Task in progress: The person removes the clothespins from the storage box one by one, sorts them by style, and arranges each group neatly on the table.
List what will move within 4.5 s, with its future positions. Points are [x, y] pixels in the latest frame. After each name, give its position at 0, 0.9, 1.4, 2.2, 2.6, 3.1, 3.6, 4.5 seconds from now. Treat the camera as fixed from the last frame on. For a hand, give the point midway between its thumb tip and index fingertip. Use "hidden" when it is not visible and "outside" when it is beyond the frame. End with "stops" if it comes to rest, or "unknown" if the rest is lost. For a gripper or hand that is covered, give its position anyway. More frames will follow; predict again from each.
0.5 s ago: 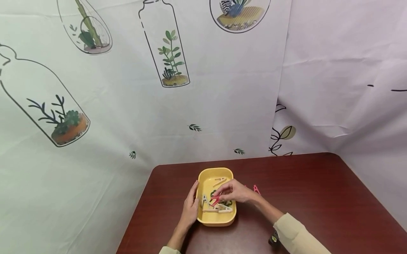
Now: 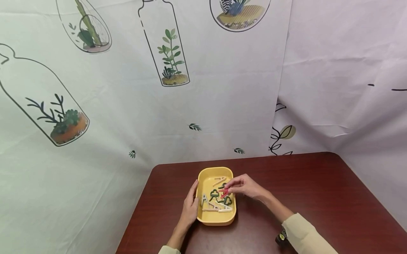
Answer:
red clothespin: [225, 192] [245, 181] [256, 176] [266, 180] [266, 186] stops
right hand: [224, 192] [246, 180] [259, 175] [268, 176] [265, 183] stops

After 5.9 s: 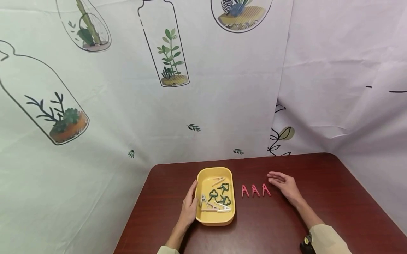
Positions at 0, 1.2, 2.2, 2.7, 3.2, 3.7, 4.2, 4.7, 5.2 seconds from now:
right hand: [268, 178] [256, 165] [225, 171] [215, 174] [212, 176] [210, 185] [209, 190] [210, 194] [209, 196]

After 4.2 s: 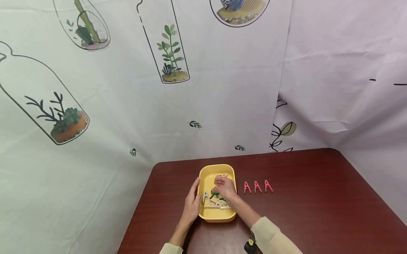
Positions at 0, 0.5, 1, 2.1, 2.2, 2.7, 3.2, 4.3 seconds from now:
dark green round clip: [214, 194] [214, 194] [213, 193] [209, 192] [209, 192] [208, 190] [209, 190] [212, 185]
right hand: [211, 187] [212, 191] [211, 194] [205, 194] [204, 194] [203, 191] [204, 189] [207, 182]

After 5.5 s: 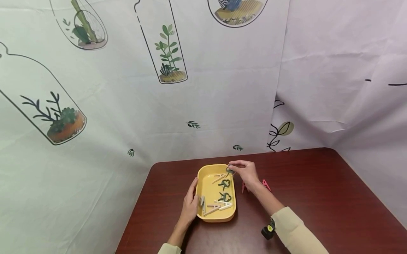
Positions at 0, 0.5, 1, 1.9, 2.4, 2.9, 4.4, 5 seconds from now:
dark green round clip: [230, 171] [241, 175] [243, 184] [243, 200] stops
right hand: [227, 166] [238, 170] [240, 179] [239, 195] [239, 198] [239, 198] [234, 174] [224, 173]

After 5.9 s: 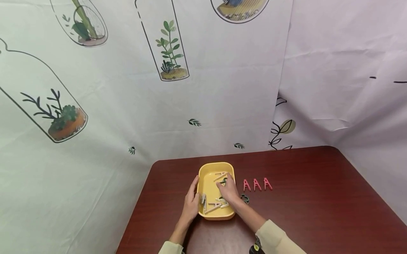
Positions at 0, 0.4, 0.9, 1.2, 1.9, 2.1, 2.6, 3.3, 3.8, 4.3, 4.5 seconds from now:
dark green round clip: [223, 182] [219, 183] [216, 186] [215, 186] [214, 188] [214, 188] [213, 187] [211, 186] stops
right hand: [221, 180] [218, 181] [215, 183] [213, 185] [210, 186] [210, 186] [209, 187] [206, 184] stops

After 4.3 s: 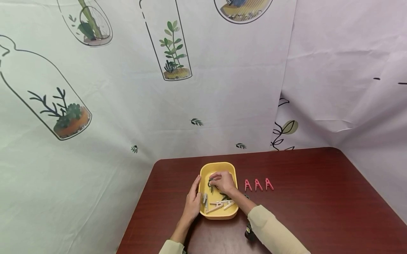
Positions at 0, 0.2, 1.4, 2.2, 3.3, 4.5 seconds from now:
dark green round clip: [212, 185] [212, 184] [215, 181] [226, 174] [250, 175] [259, 198]
right hand: [206, 184] [207, 183] [209, 179] [222, 172] [247, 171] [255, 194]

